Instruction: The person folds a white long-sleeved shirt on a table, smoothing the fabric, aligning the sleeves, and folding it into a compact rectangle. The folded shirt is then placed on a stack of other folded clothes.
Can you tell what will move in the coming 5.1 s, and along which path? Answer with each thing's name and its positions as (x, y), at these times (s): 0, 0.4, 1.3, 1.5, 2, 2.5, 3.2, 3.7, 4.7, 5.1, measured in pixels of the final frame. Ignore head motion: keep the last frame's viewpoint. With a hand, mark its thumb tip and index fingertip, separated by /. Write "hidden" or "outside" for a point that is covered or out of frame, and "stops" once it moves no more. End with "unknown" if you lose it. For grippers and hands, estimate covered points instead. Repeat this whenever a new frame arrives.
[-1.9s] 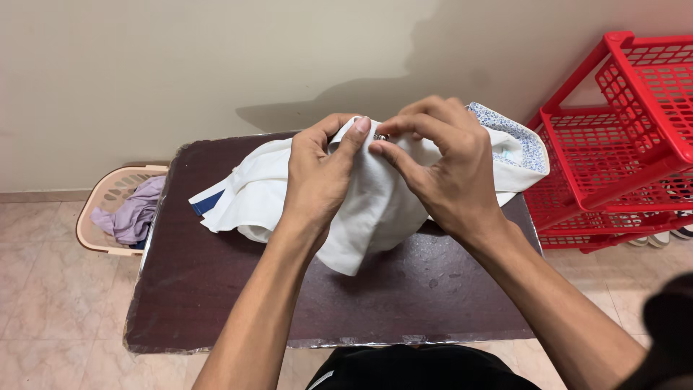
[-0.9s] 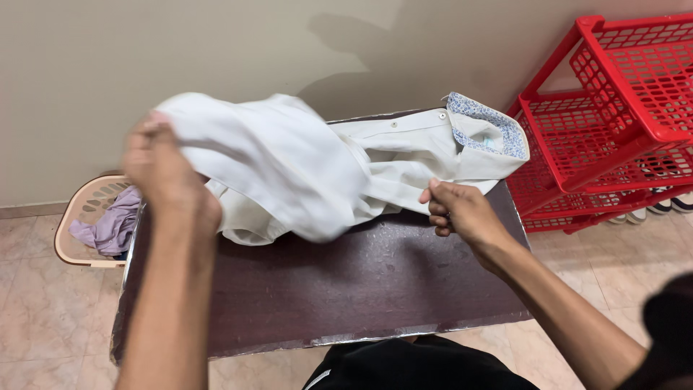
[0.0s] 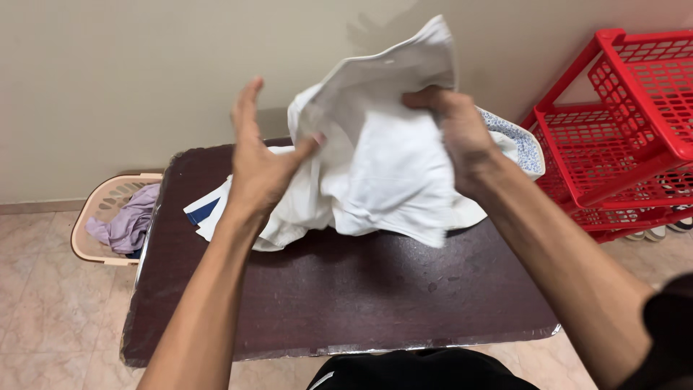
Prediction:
white long-sleeved shirt: (363, 168) (369, 164) (372, 179) (369, 170) (357, 181) (345, 184) (325, 199) (330, 197) (350, 167) (360, 191)
left hand: (315, 133)/(261, 79) (310, 111)/(301, 151) (309, 207)/(319, 175) (250, 159)/(264, 140) (264, 201)/(268, 174) (349, 269)/(343, 255) (465, 244)/(448, 142) (458, 209)/(463, 192) (279, 242)/(277, 227) (310, 202)/(293, 153)
right hand: (414, 100)/(387, 106) (427, 106)/(439, 128) (549, 39)/(497, 66) (532, 59)/(515, 92) (442, 230)/(460, 240) (444, 248)/(462, 257) (398, 268)/(398, 258) (414, 275)/(417, 274) (397, 110)/(387, 120) (349, 256)/(335, 237)

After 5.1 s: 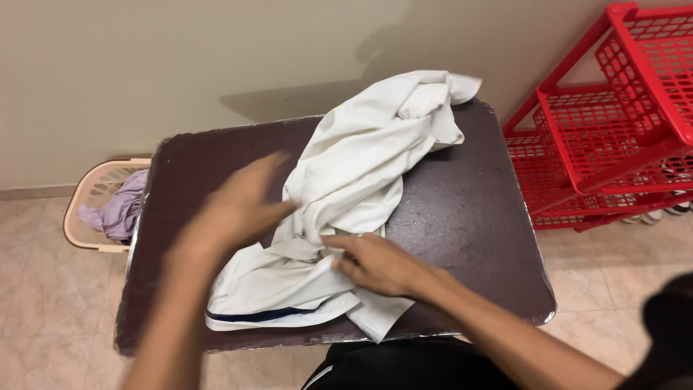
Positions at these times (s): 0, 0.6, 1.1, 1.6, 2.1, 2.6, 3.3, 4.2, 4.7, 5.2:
white long-sleeved shirt: (346, 195) (350, 192) (331, 197) (336, 190) (343, 191) (340, 191) (339, 198) (329, 206) stops
left hand: (293, 209)/(274, 157) (355, 213)/(367, 198) (309, 135)/(325, 135) (329, 138)/(322, 113) (299, 101)/(330, 98) (301, 92)/(341, 114) (298, 113)/(297, 108) (242, 15)/outside (276, 11)/outside outside
right hand: (335, 265)/(321, 244) (401, 158)/(402, 189) (371, 190)/(354, 181) (433, 98)/(376, 122) (431, 99)/(406, 124) (400, 142)/(391, 110) (436, 103)/(436, 99) (438, 109)/(457, 117) (433, 117)/(449, 123) (438, 116)/(454, 120)

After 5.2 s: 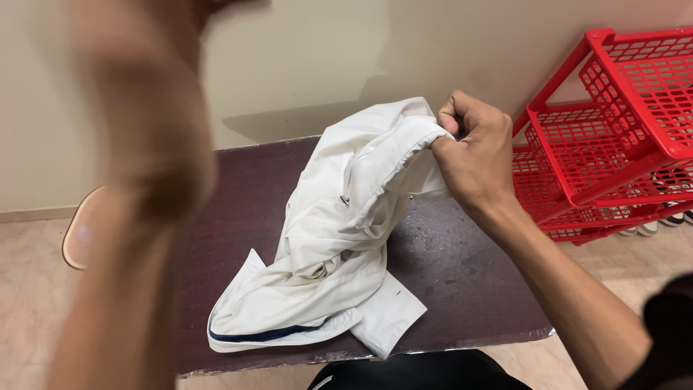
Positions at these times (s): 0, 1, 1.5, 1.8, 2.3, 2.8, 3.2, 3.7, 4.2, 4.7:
white long-sleeved shirt: (338, 227) (349, 231) (342, 231) (349, 229) (349, 234) (343, 234) (347, 223) (345, 229) (361, 232) (309, 237)
small metal cufflink: (344, 200) hidden hidden hidden hidden hidden hidden (364, 153) (393, 139) hidden
left hand: (275, 10)/outside (402, 147)/(378, 128) (337, 163)/(379, 135) (354, 176)/(359, 149) (401, 170)/(391, 157) (358, 179)/(390, 159) (334, 174)/(335, 161) (353, 122)/(354, 119) (374, 145)/(372, 128) (390, 145)/(391, 136)
right hand: (443, 136)/(459, 140) (437, 133)/(440, 144) (410, 185)/(410, 97) (430, 136)/(450, 138) (431, 157)/(452, 162) (423, 162)/(427, 153) (457, 123)/(472, 133) (396, 132)/(396, 126) (429, 110)/(419, 134) (417, 125)/(417, 127)

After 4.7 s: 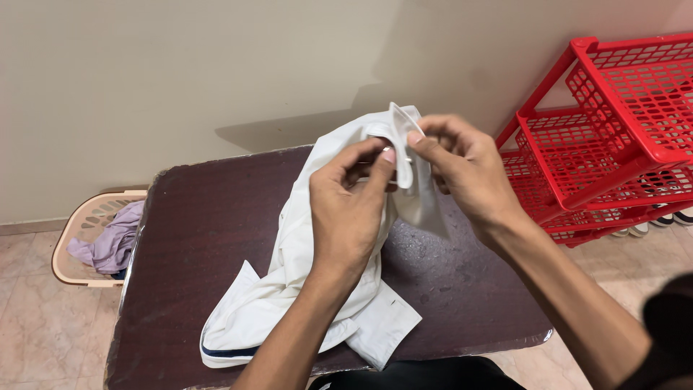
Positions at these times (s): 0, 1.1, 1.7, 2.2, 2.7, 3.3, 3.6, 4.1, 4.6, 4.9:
white long-sleeved shirt: (309, 244) (309, 238) (361, 231) (322, 230) (347, 226) (350, 228) (347, 214) (336, 218) (323, 188) (338, 184)
small metal cufflink: hidden (444, 175) (415, 145) (454, 184) (477, 201) hidden hidden hidden hidden hidden
left hand: (390, 153)/(391, 144) (406, 153)/(390, 136) (364, 161)/(368, 155) (404, 195)/(398, 202) (362, 172)/(371, 179) (390, 170)/(404, 160) (344, 300)/(299, 224) (293, 240)/(276, 209) (294, 148)/(295, 150) (325, 174)/(263, 110)
right hand: (417, 134)/(417, 135) (411, 152)/(409, 147) (432, 146)/(422, 140) (441, 141)/(442, 167) (432, 200)/(436, 186) (436, 176)/(427, 151) (491, 165)/(493, 179) (382, 236)/(392, 223) (356, 175)/(341, 115) (390, 99)/(401, 140)

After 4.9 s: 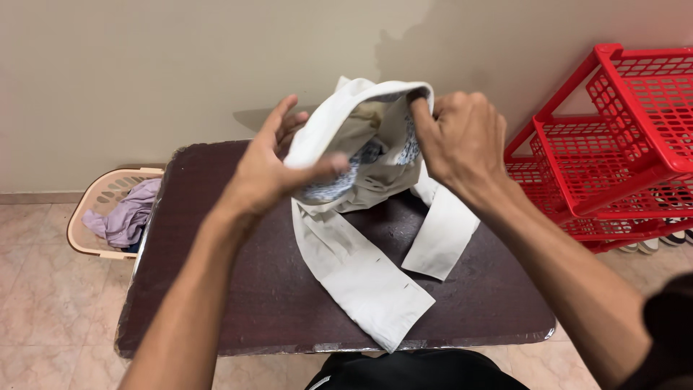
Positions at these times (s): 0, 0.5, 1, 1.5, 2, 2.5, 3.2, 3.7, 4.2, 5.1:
white long-sleeved shirt: (357, 173) (364, 159) (387, 158) (398, 157) (362, 144) (361, 157) (357, 188) (373, 203) (385, 200) (343, 168)
small metal cufflink: hidden hidden hidden hidden (399, 152) hidden hidden hidden hidden (433, 111)
left hand: (348, 161)/(291, 96) (338, 131)/(311, 109) (373, 124)/(349, 100) (391, 134)/(318, 80) (379, 150)/(375, 134) (299, 118)/(287, 99) (314, 156)/(326, 157) (351, 272)/(360, 247) (365, 259)/(378, 225) (284, 122)/(315, 117)
right hand: (416, 94)/(422, 136) (405, 100)/(420, 154) (428, 110)/(431, 151) (447, 126)/(438, 150) (381, 141)/(385, 118) (430, 144)/(426, 146) (386, 177)/(385, 168) (390, 177)/(387, 152) (413, 157)/(407, 148) (404, 120)/(388, 88)

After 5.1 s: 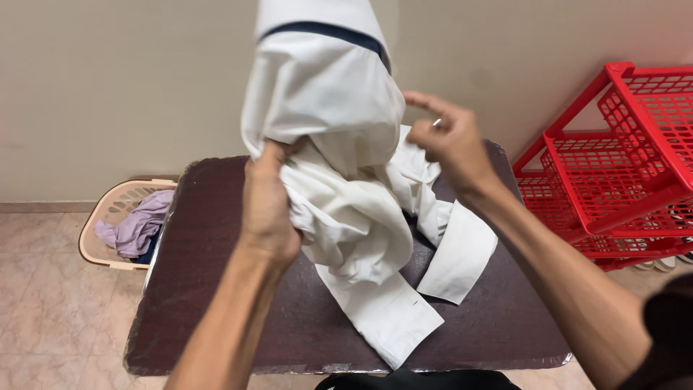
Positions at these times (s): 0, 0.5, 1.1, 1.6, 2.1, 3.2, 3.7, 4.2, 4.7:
white long-sleeved shirt: (346, 179) (369, 141) (371, 181) (342, 197) (331, 200) (363, 150) (366, 193) (346, 170) (354, 190)
small metal cufflink: (436, 122) hidden hidden hidden (517, 75) hidden hidden hidden hidden
left hand: (289, 135)/(319, 129) (289, 114)/(290, 111) (269, 158)/(292, 157) (223, 205)/(247, 213) (229, 223)/(254, 233) (217, 125)/(271, 123) (326, 289)/(300, 264) (213, 130)/(226, 123) (228, 250)/(215, 252)
right hand: (407, 132)/(392, 100) (523, 50)/(500, 65) (447, 102)/(453, 115) (459, 241)/(496, 229) (493, 70)/(493, 78) (527, 69)/(515, 55) (464, 226)/(456, 251) (542, 140)/(544, 147) (568, 226)/(580, 243)

